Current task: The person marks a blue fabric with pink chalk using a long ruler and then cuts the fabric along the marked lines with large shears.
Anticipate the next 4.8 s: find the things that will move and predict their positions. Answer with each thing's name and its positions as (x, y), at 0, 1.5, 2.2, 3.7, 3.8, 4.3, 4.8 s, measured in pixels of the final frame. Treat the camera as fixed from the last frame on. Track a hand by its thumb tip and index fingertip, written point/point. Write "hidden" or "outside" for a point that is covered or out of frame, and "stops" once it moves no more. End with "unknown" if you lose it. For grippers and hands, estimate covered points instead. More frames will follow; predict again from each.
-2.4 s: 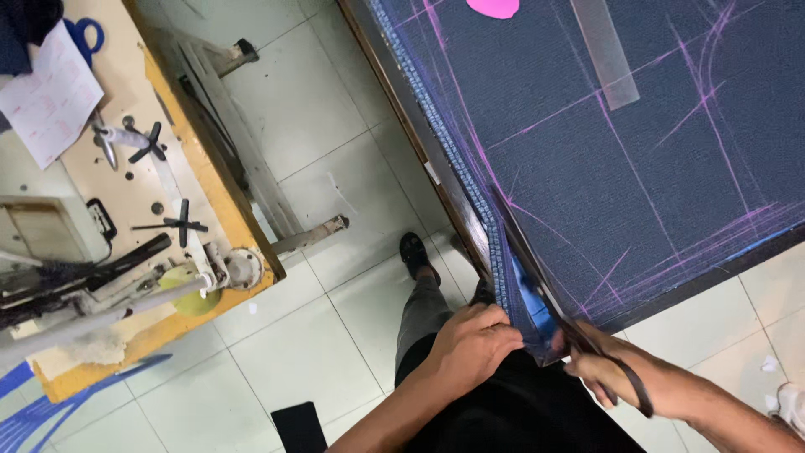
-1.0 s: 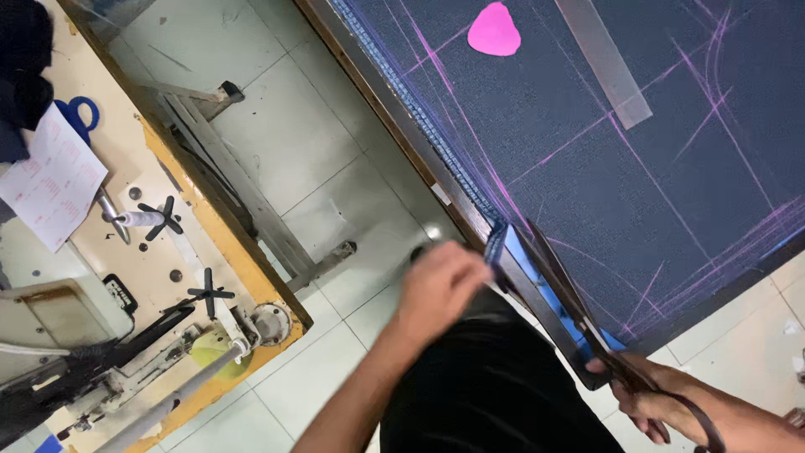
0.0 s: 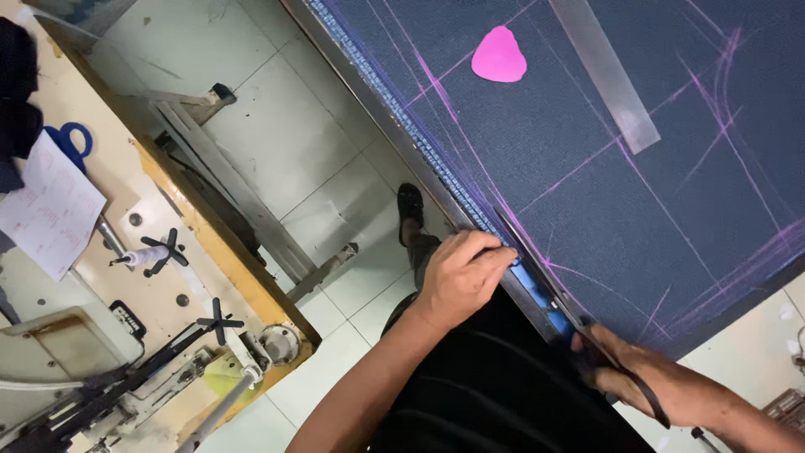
large black-handled tailor's shears: (569, 310) (532, 266) (503, 217) (458, 140) (459, 136) (450, 114) (433, 87)
blue fabric selvage strip: (455, 189) (424, 146) (383, 94) outside stops
left hand: (507, 249)/(510, 253) (499, 256)/(502, 257) (489, 267)/(478, 271) (428, 123)/(366, 23) (429, 118)/(365, 19) (382, 33)/outside (360, 8)/outside
right hand: (597, 364)/(570, 358) (544, 314)/(533, 307) (525, 272)/(520, 267) (477, 182)/(459, 191) (482, 185)/(472, 188) (467, 158)/(461, 165) (446, 128)/(439, 135)

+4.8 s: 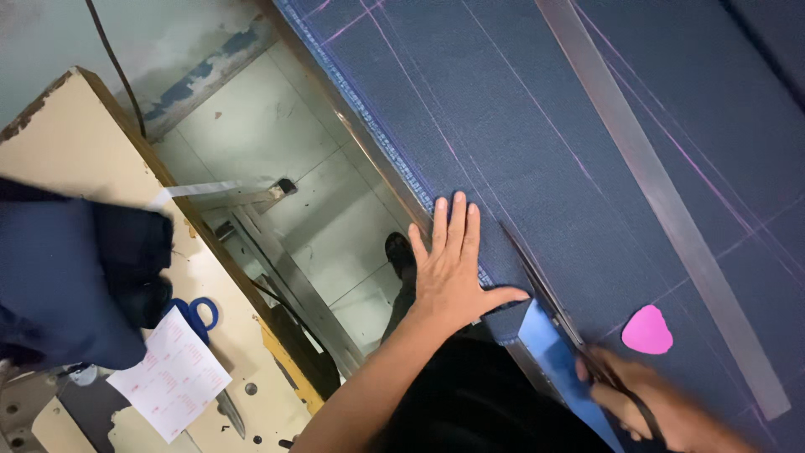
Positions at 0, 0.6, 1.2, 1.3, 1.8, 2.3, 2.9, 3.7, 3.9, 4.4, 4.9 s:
large black-handled tailor's shears: (569, 330) (549, 293) (528, 254) (526, 258) (500, 219) (486, 194) (469, 163) (449, 126) (450, 124) (440, 87) (439, 92)
left hand: (527, 298)/(471, 206) (525, 296)/(467, 206) (513, 276)/(469, 204) (463, 213)/(451, 190) (452, 184)/(401, 92) (452, 186)/(401, 91) (409, 107)/(355, 21) (403, 99)/(350, 16) stops
right hand: (590, 386)/(579, 384) (575, 349)/(566, 348) (553, 305)/(543, 307) (549, 309)/(546, 313) (521, 275)/(507, 273) (493, 243)/(486, 241) (476, 210)/(473, 208) (466, 171)/(462, 170) (463, 159)/(466, 167) (457, 131)/(452, 133) (459, 137)/(456, 140)

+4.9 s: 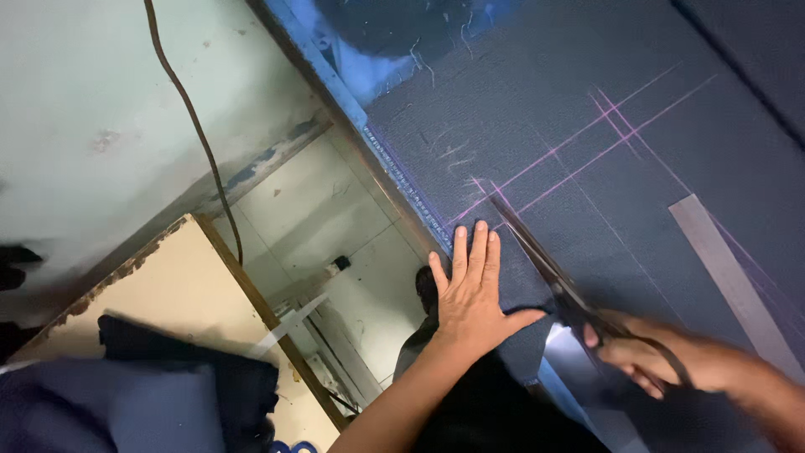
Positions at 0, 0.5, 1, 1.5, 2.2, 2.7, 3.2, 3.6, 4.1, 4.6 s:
large black-handled tailor's shears: (569, 292) (575, 329) (571, 343) outside outside outside outside outside outside outside
blue fabric selvage strip: (518, 287) (518, 287) (449, 299) hidden hidden hidden hidden hidden hidden hidden
left hand: (545, 315)/(491, 234) (452, 308)/(443, 274) (401, 318)/(404, 319) (600, 251)/(623, 215) outside outside outside outside outside outside
right hand: (600, 352)/(591, 347) (602, 381)/(616, 393) (583, 395)/(593, 406) outside outside outside outside outside outside outside

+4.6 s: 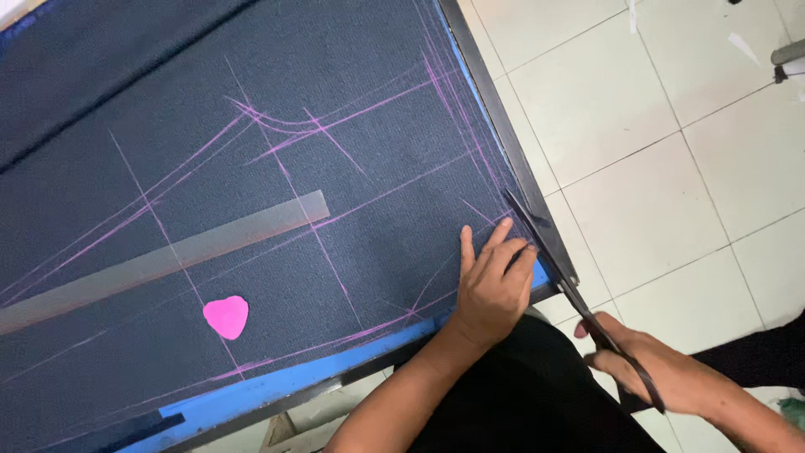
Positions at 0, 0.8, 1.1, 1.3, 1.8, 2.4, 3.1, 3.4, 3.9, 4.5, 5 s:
large black-handled tailor's shears: (572, 294) (545, 258) (537, 245) (525, 225) (510, 202) (492, 178) (486, 158) (542, 143) (533, 34) (539, 18) (508, 34)
left hand: (527, 259)/(535, 251) (523, 255)/(530, 255) (457, 186)/(462, 164) (435, 140)/(438, 94) (437, 137)/(436, 89) (434, 134)/(438, 94) (436, 133)/(439, 96) (449, 132)/(423, 94) (463, 120)/(431, 81) (467, 114)/(432, 74) (468, 114)/(430, 73)
right hand: (592, 355)/(580, 348) (565, 312)/(559, 313) (556, 307)/(547, 306) (540, 284)/(539, 289) (529, 267)/(518, 265) (509, 237)/(504, 237) (496, 208)/(502, 218) (582, 189)/(560, 191) (627, 14)/(585, 30) outside outside

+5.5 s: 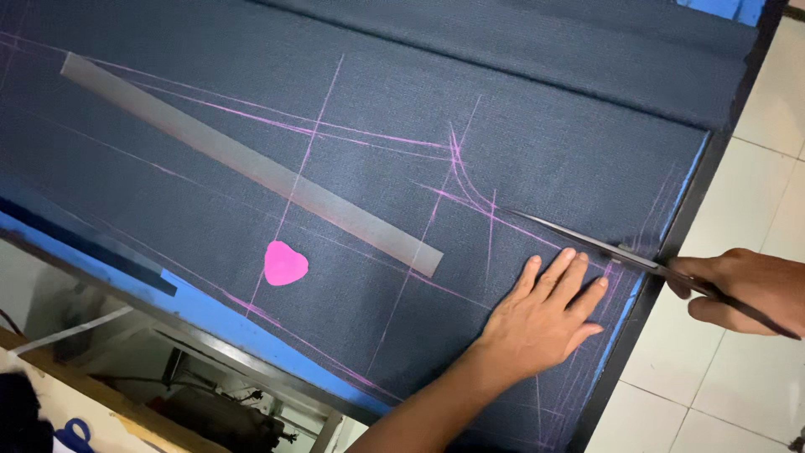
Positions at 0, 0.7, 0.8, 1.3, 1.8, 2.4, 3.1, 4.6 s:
large black-handled tailor's shears: (635, 260) (591, 251) (581, 251) (536, 265) (495, 261) (511, 270) (574, 181) (481, 159)
left hand: (598, 329)/(600, 281) (570, 312)/(565, 301) (509, 261)/(499, 264) (447, 201)/(434, 150) (448, 203)/(440, 152) (447, 202)/(442, 154) (451, 204)/(443, 160) (300, 166)/(245, 113)
right hand: (702, 302)/(690, 299) (639, 297)/(640, 305) (629, 305)/(624, 309) (560, 326)/(554, 337) (497, 323)/(496, 331) (515, 339)/(505, 327) (653, 218)/(617, 180) (527, 191)/(522, 188)

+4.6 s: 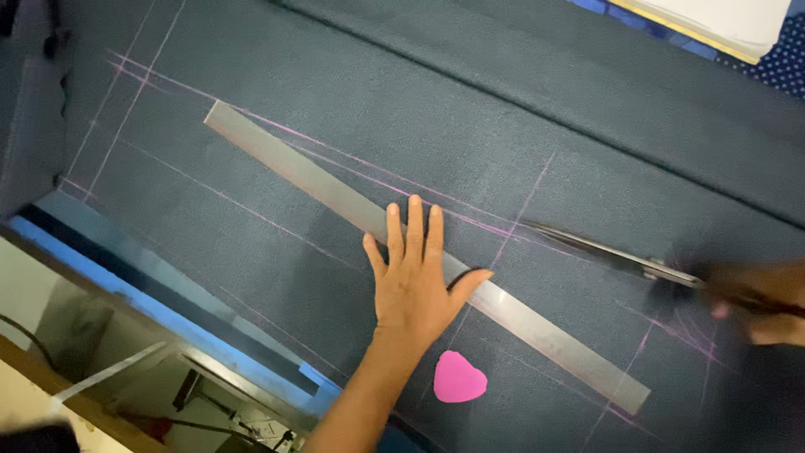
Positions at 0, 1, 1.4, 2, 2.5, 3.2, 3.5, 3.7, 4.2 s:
large black-handled tailor's shears: (657, 269) (571, 232) (517, 209) (474, 199) (425, 172) (400, 175) (369, 162) (363, 158) (331, 139)
left hand: (488, 272)/(434, 207) (464, 257)/(415, 196) (368, 222)/(301, 168) (341, 216)/(287, 148) (332, 211)/(279, 142) (221, 153)/(171, 91) (219, 153)/(170, 89) (213, 149)/(166, 87) (200, 143)/(156, 83)
right hand: (736, 329)/(711, 314) (634, 280)/(632, 278) (577, 258)/(566, 248) (520, 247)/(515, 240) (471, 215)/(470, 214) (423, 208)/(427, 208) (402, 204)/(396, 197) (392, 193)/(395, 193) (358, 177)/(355, 169)

